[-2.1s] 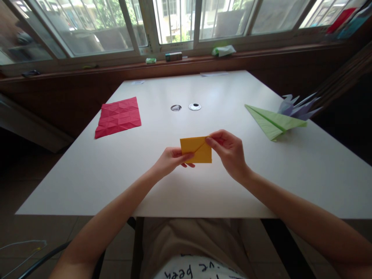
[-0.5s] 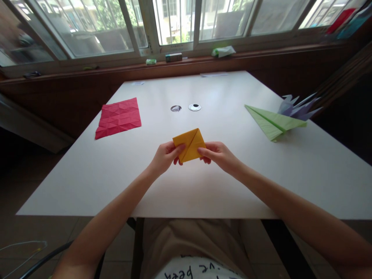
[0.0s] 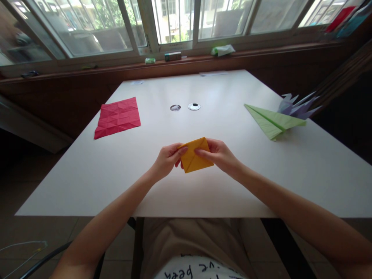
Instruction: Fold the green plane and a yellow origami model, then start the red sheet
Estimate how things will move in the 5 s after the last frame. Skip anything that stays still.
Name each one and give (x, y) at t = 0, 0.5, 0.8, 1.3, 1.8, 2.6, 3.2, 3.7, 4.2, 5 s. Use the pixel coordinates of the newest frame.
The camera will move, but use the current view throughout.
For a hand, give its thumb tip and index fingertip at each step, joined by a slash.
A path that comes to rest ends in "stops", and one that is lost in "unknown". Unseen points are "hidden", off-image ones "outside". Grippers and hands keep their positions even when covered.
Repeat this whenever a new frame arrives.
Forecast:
yellow origami paper: (196, 155) (194, 157) (195, 159) (194, 156) (199, 154) (188, 148) (191, 148) (193, 149) (194, 154) (191, 156)
left hand: (189, 148)/(189, 155) (196, 161)/(195, 164) (197, 163)/(197, 164) (198, 162)/(199, 165) (193, 165)/(198, 149) (181, 140)/(184, 143) (184, 144)/(183, 132) (183, 149)/(186, 138) (186, 153)/(189, 142) (187, 148)/(185, 146)
right hand: (196, 151)/(193, 149) (195, 151)/(200, 156) (197, 151)/(195, 154) (200, 146)/(195, 150) (198, 142)/(196, 146) (196, 145)/(194, 148) (200, 146)/(206, 149) (204, 148)/(199, 140) (205, 149)/(197, 143) (198, 149)/(196, 141)

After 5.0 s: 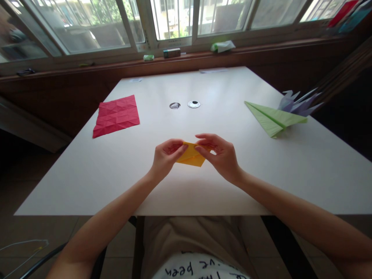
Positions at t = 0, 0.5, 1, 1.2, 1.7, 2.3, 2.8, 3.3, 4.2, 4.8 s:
yellow origami paper: (191, 154) (190, 150) (201, 154) (202, 164) (199, 171) (194, 165) (184, 156) (185, 157) (181, 140) (179, 138)
left hand: (186, 147)/(185, 144) (183, 143)/(181, 141) (192, 155)/(189, 156) (197, 164)/(196, 173) (190, 169)/(188, 177) (188, 159)/(182, 173) (175, 155)/(170, 173) (176, 162)/(171, 179) (180, 143)/(167, 165) (178, 142)/(171, 160)
right hand: (197, 148)/(196, 139) (199, 145)/(200, 145) (203, 140)/(201, 140) (197, 149)/(194, 149) (192, 155)/(189, 158) (184, 154)/(198, 157) (187, 162)/(182, 153) (184, 167)/(175, 159) (182, 148)/(189, 157) (182, 142)/(198, 156)

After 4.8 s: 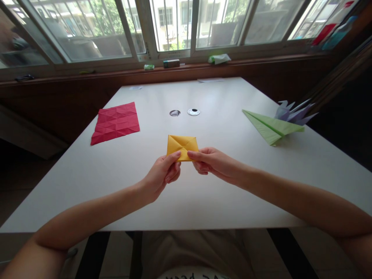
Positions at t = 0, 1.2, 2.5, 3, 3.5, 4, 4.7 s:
yellow origami paper: (183, 147) (184, 160) (192, 142) (190, 150) (191, 152) (195, 158) (192, 164)
left hand: (181, 151)/(174, 170) (179, 153)/(182, 136) (177, 152)/(178, 141) (180, 161)/(183, 145) (177, 159)/(183, 148) (182, 161)/(192, 152) (186, 164)/(189, 167)
right hand: (186, 152)/(202, 165) (201, 156)/(196, 153) (205, 145)/(198, 136) (205, 156)/(195, 142) (204, 157)/(194, 144) (198, 153)/(199, 151) (203, 157)/(208, 157)

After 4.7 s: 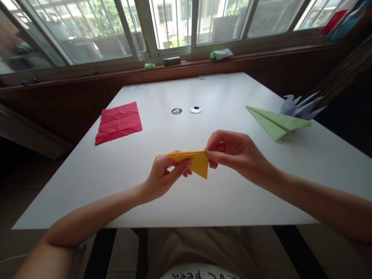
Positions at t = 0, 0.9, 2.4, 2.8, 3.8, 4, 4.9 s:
yellow origami paper: (195, 162) (196, 173) (190, 167) (190, 167) (191, 166) (192, 166) (193, 155)
left hand: (189, 162)/(192, 166) (174, 163)/(171, 181) (203, 173)/(182, 207) (206, 181)/(182, 213) (207, 192)/(180, 220) (211, 198)/(187, 224) (193, 159)/(194, 135)
right hand: (206, 155)/(211, 155) (206, 164)/(213, 164) (200, 160)/(204, 162) (201, 161)/(203, 162) (202, 161)/(206, 164) (203, 161)/(207, 163) (203, 147)/(206, 148)

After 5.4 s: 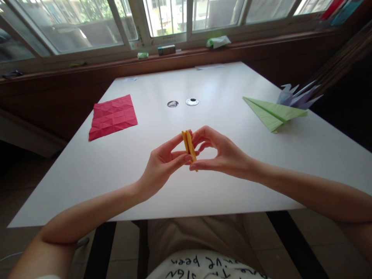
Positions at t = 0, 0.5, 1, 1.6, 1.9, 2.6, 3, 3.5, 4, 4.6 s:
yellow origami paper: (189, 146) (190, 146) (192, 146) (192, 149) (190, 148) (191, 150) (197, 160) (200, 171) (201, 177) (191, 188)
left hand: (191, 156)/(189, 131) (188, 155)/(187, 126) (182, 155)/(185, 129) (176, 156)/(191, 138) (190, 161)/(191, 135) (198, 163)/(199, 159) (200, 174)/(203, 177) (201, 180)/(192, 198) (201, 184)/(188, 202) (199, 188)/(191, 187)
right hand: (189, 167)/(191, 146) (193, 157)/(191, 138) (201, 143)/(194, 132) (208, 144)/(192, 134) (198, 155)/(188, 137) (199, 157)/(200, 139) (195, 150)/(198, 154) (198, 152)/(215, 169) (198, 177)/(201, 192) (200, 193)/(194, 190)

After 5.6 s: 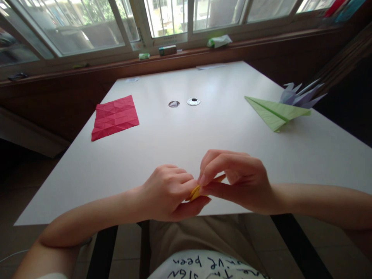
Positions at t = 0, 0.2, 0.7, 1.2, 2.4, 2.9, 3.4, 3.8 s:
yellow origami paper: (197, 191) (197, 190) (197, 189) (198, 169) (191, 156) (189, 149) stops
left hand: (205, 196)/(197, 195) (205, 195)/(194, 196) (204, 194)/(194, 197) (197, 174)/(184, 191) (194, 156)/(163, 183) (190, 148)/(166, 173) (187, 147)/(169, 169) (187, 145)/(171, 169)
right hand: (202, 188)/(205, 187) (204, 188)/(206, 187) (203, 187)/(205, 188) (199, 161)/(198, 162) (201, 164)/(228, 176) (198, 150)/(225, 162) (197, 147)/(219, 156) (198, 148)/(219, 156)

